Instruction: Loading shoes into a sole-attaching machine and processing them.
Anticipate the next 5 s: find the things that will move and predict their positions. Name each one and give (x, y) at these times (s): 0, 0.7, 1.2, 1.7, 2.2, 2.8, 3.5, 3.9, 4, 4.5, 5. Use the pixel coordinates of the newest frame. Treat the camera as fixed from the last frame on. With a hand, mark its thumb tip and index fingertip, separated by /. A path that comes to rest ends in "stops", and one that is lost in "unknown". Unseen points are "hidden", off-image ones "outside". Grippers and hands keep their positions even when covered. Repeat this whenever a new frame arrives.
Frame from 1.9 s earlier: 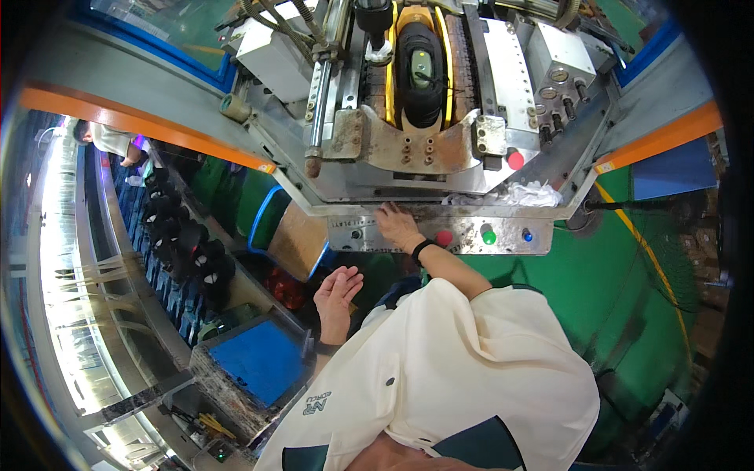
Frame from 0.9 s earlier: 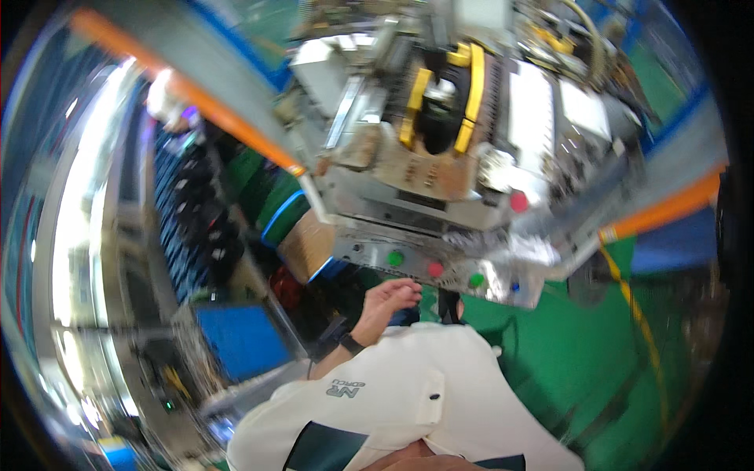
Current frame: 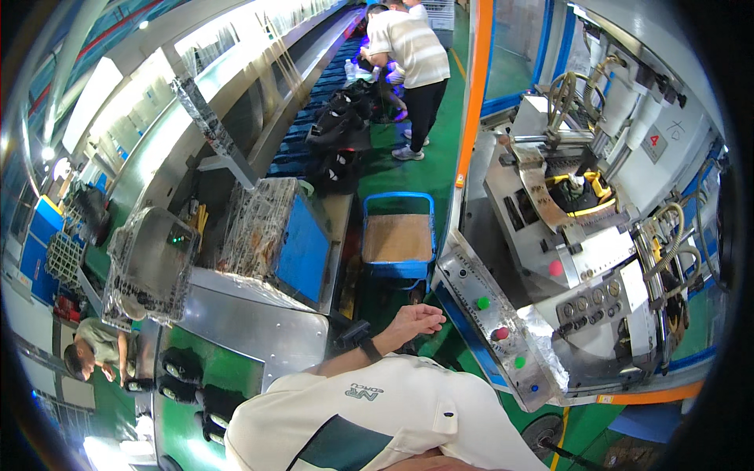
black shoe on a green last: hidden (667, 272) (667, 272) (609, 220) (605, 210) (462, 273) (222, 386) (198, 374) (197, 375) (201, 374) (162, 359)
black shoe on a green last: hidden hidden hidden hidden hidden hidden hidden (102, 216) (102, 216) (106, 212) (60, 245)
left hand: (437, 317)/(441, 313) (496, 321)/(496, 321) (576, 265)/(573, 263) (588, 241)/(581, 221) (570, 224)/(569, 224) (428, 313)/(419, 300) (230, 394)/(235, 400) (235, 378)/(229, 388) (235, 378)/(229, 390) (234, 379)/(230, 393) (182, 343)/(205, 320)
right hand: (469, 398)/(471, 401) (466, 417)/(470, 419) (462, 431)/(467, 434) (452, 430)/(455, 428) (463, 422)/(463, 423) (507, 384)/(507, 383) (271, 144)/(272, 139) unknown

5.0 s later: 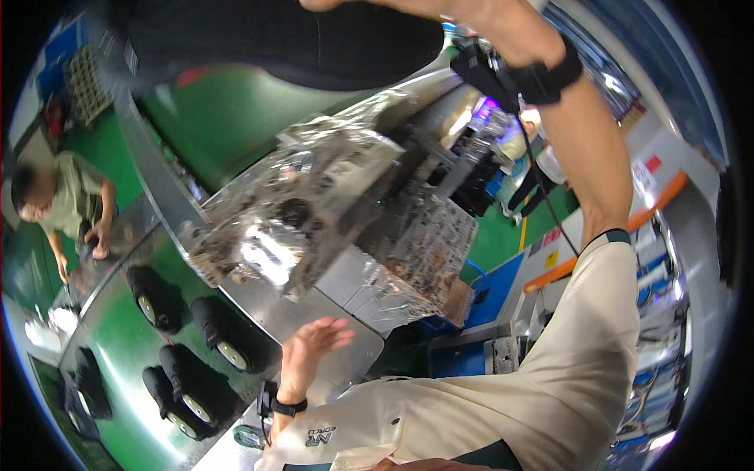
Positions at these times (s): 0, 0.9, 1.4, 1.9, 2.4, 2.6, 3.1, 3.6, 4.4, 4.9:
black shoe on a green last: (277, 42) (568, 384) (587, 393) (575, 378) (573, 376) (570, 376) (591, 367) stops
left hand: (295, 339)/(329, 316) (577, 382)/(576, 368) (563, 380)/(558, 380) (486, 308)/(479, 310) (468, 328)/(461, 331) (468, 332)/(461, 334) (470, 340)/(464, 343) (475, 352)/(468, 354) (468, 369)/(463, 370) (436, 407)/(432, 404)

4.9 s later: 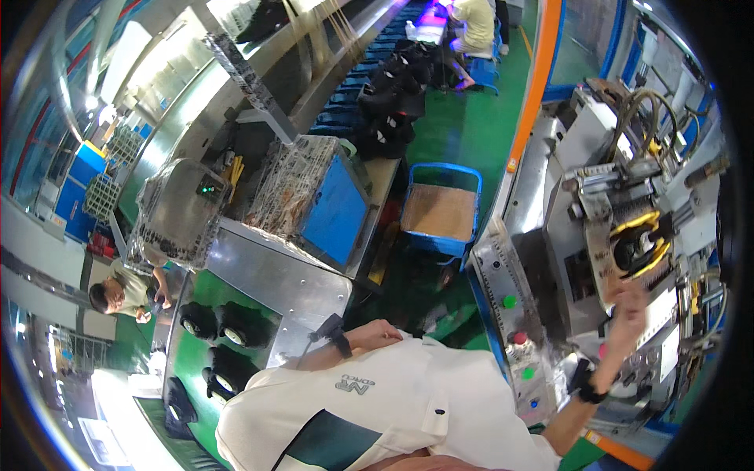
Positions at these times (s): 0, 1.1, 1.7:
left hand: (397, 341)/(400, 339) (399, 330)/(408, 329) (539, 261)/(541, 264)
right hand: (625, 298)/(630, 284) (414, 424)/(411, 425) (459, 379)/(451, 378)

